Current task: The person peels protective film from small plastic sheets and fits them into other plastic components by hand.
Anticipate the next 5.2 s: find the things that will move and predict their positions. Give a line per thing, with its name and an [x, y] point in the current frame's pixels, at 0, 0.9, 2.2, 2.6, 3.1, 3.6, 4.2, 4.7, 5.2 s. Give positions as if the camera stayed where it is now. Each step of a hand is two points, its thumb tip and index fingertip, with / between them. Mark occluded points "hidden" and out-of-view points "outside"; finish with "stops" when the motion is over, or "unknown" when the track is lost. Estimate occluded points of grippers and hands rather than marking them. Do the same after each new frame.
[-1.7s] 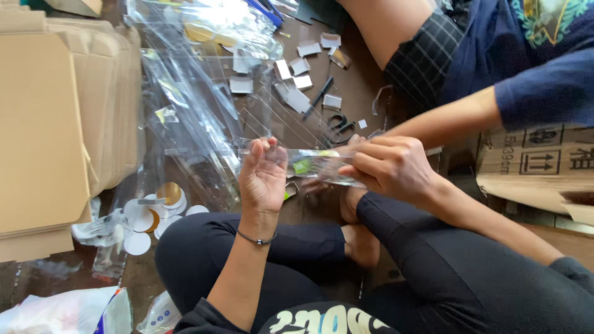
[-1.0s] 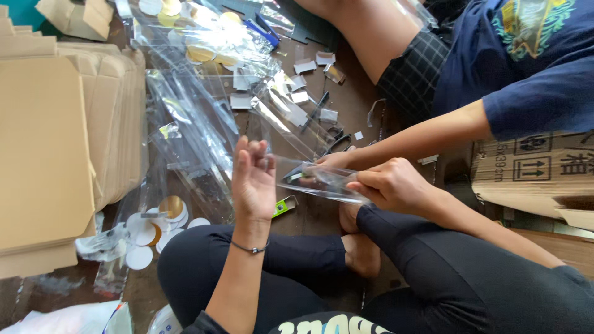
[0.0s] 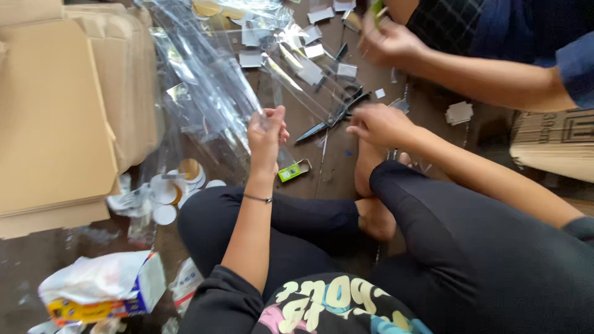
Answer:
small green staple box: [293, 171] [309, 160] [313, 111] [303, 104] [278, 87] [278, 87] hidden hidden hidden
clear creased plastic box sheet: hidden hidden [436, 65] [388, 127] [352, 127] [348, 143] [355, 136] [355, 142] [343, 163]
left hand: [281, 108]/[276, 113] [309, 164]/[299, 156] [319, 128]/[294, 113] [364, 130]/[353, 98] [329, 118]/[323, 117] [322, 115]/[330, 115] [343, 127]/[352, 124] [354, 128]/[362, 122] [351, 132]/[348, 134]

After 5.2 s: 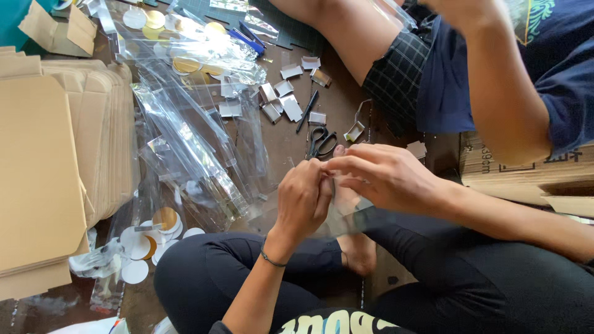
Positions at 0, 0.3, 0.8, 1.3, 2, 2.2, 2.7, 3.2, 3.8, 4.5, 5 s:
clear creased plastic box sheet: [325, 204] [330, 197] [325, 197] [329, 213] [319, 204] [319, 208] [326, 210] [339, 217] [325, 229] [334, 212] [331, 207]
left hand: [329, 175]/[326, 177] [351, 196]/[330, 176] [353, 196]/[334, 172] [347, 188]/[337, 182] [335, 194]/[325, 198] [337, 199]/[328, 200] [338, 207]/[322, 205] [333, 212]/[325, 209] [314, 214]/[314, 217] [303, 200]/[301, 207] [316, 200]/[314, 201]
right hand: [340, 178]/[328, 163] [343, 177]/[331, 146] [341, 180]/[335, 175] [349, 179]/[354, 171] [355, 177]/[361, 174] [348, 187]/[352, 184] [352, 204]/[358, 190] [364, 210]/[380, 195] [353, 212]/[368, 207] [354, 199]/[375, 193] [358, 196]/[380, 193]

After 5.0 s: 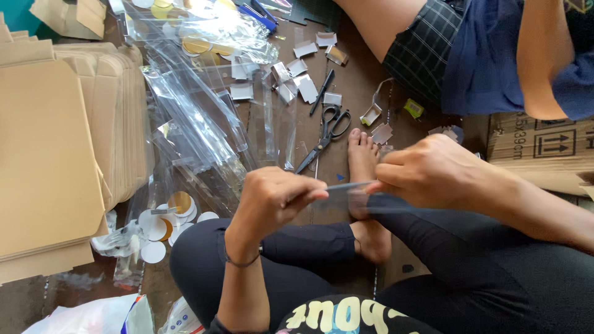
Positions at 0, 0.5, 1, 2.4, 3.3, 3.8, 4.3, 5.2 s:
clear creased plastic box sheet: [345, 199] [379, 157] [355, 123] [367, 142] [360, 189] [360, 186] [359, 191] [367, 204]
left hand: [329, 191]/[327, 191] [249, 140]/[273, 135] [330, 156]/[336, 139] [325, 150]/[326, 150] [357, 187]/[355, 181] [337, 170]/[338, 165] [323, 171]/[320, 175] [344, 186]/[327, 190]
right hand: [374, 187]/[399, 184] [397, 142]/[399, 152] [399, 114]/[395, 142] [374, 147]/[399, 137] [364, 180]/[383, 172] [383, 159]/[398, 161] [395, 154]/[413, 157] [368, 180]/[383, 162]

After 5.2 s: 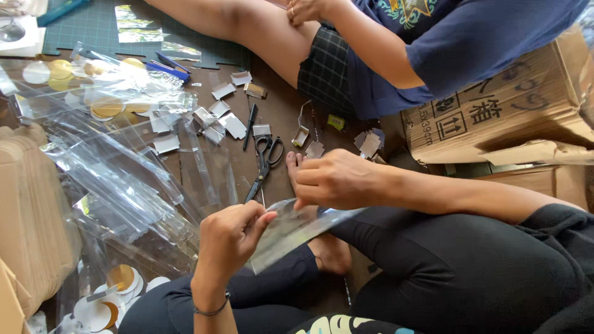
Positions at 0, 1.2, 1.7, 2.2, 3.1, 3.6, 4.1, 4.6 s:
clear creased plastic box sheet: [299, 227] [268, 231] [257, 205] [245, 183] [215, 188] [242, 193] [231, 210] [231, 207]
left hand: [273, 217]/[260, 224] [201, 227]/[202, 240] [174, 206]/[184, 211] [246, 194]/[263, 172] [259, 197]/[232, 163] [265, 194]/[257, 170] [279, 203]/[247, 171] [262, 204]/[244, 181]
right hand: [293, 205]/[303, 184] [304, 201]/[330, 185] [309, 186]/[339, 176] [295, 194]/[313, 178] [274, 181]/[275, 166] [292, 171]/[275, 158] [294, 189]/[262, 180] [282, 178]/[269, 169]

